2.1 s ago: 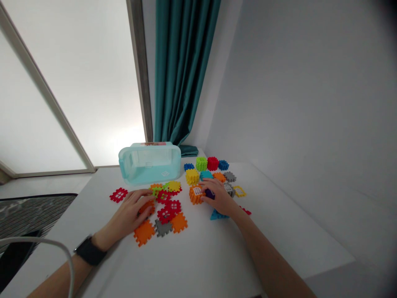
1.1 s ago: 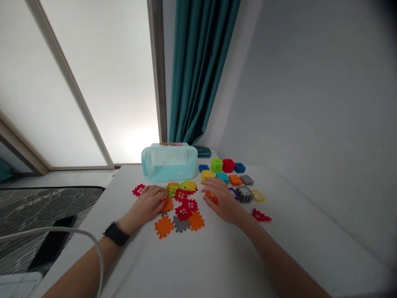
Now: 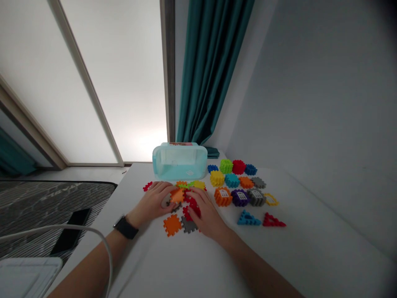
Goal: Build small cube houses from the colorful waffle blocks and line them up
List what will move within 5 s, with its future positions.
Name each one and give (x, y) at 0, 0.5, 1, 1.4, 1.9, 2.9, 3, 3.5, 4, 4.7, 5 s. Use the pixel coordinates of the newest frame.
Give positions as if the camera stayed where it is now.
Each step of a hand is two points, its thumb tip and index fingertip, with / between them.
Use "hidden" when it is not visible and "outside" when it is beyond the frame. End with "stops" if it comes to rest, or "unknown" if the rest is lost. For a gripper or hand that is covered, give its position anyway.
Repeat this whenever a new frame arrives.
orange square waffle tile: (177, 196) (184, 198) (186, 200) (189, 198) (189, 199) (187, 197) (187, 197) (191, 204) (191, 204) stops
left hand: (174, 203)/(178, 191) (179, 206)/(183, 192) (184, 207)/(186, 198) (183, 197)/(181, 208) (187, 211)/(187, 192) (184, 205)/(183, 192) (184, 205)/(183, 192) (186, 212)/(189, 196) (181, 202)/(184, 199) (180, 201)/(183, 197) (186, 212)/(186, 196)
right hand: (191, 208)/(185, 195) (195, 204)/(189, 197) (198, 202)/(191, 201) (196, 201)/(192, 190) (196, 200)/(192, 190) (198, 204)/(192, 192) (198, 204)/(191, 192) (197, 201)/(193, 191) (192, 205)/(190, 195) (193, 202)/(194, 195) (193, 202)/(193, 192)

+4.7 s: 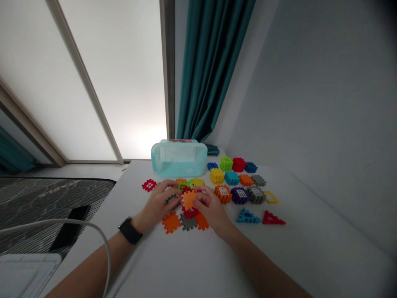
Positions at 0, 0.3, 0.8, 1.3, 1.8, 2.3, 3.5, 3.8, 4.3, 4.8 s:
orange square waffle tile: (189, 200) (190, 199) (186, 194) (187, 193) (187, 193) (188, 192) (189, 195) (193, 197) (210, 192) (248, 177)
left hand: (179, 198)/(182, 195) (185, 209)/(185, 193) (182, 202)/(183, 187) (183, 202)/(183, 187) (183, 202)/(184, 187) (185, 202)/(184, 189) (186, 204)/(183, 198) (188, 206)/(185, 203) (204, 202)/(204, 198) (221, 189)/(227, 183)
right hand: (192, 199)/(194, 192) (193, 199)/(192, 190) (197, 202)/(191, 191) (198, 200)/(192, 195) (198, 200)/(192, 196) (198, 200)/(192, 192) (195, 205)/(193, 200) (196, 206)/(194, 198) (214, 201)/(211, 192) (250, 184)/(248, 176)

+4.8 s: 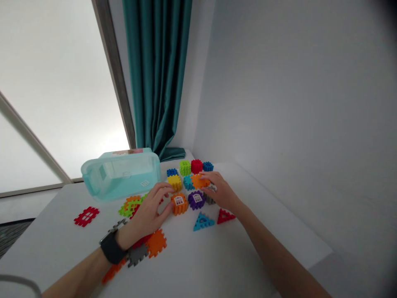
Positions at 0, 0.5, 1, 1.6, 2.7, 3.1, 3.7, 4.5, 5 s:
orange square waffle tile: (199, 180) (206, 175) (203, 178) stops
left hand: (170, 202)/(175, 194) (167, 198)/(172, 191) (164, 197)/(169, 192) (165, 200)/(170, 195) (167, 201)/(172, 196) (167, 201)/(172, 196) (167, 201)/(172, 197) (147, 208)/(153, 205) (118, 224)/(129, 210)
right hand: (202, 188)/(199, 180) (210, 180)/(207, 174) (207, 184)/(205, 178) (207, 184)/(205, 178) (207, 185)/(205, 179) (209, 185)/(206, 178) (209, 182)/(203, 179) (177, 203)/(169, 202) (142, 216)/(137, 211)

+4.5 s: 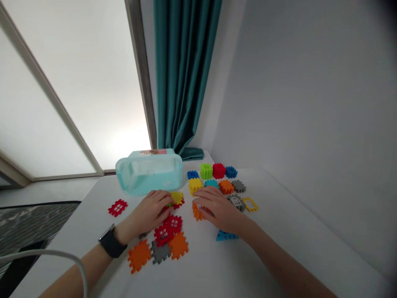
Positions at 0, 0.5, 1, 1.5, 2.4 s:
lime green waffle tile: (153, 205) (153, 205) (153, 208) (145, 210) (137, 211)
gray window frame tile: hidden (145, 227) (145, 227) (139, 227) (132, 230)
left hand: (169, 209)/(175, 207) (143, 220)/(152, 208) (146, 216)/(151, 208) (136, 217)/(143, 217) (128, 214)/(131, 216)
right hand: (200, 209)/(192, 206) (165, 217)/(160, 210) (159, 219)/(155, 210) stops

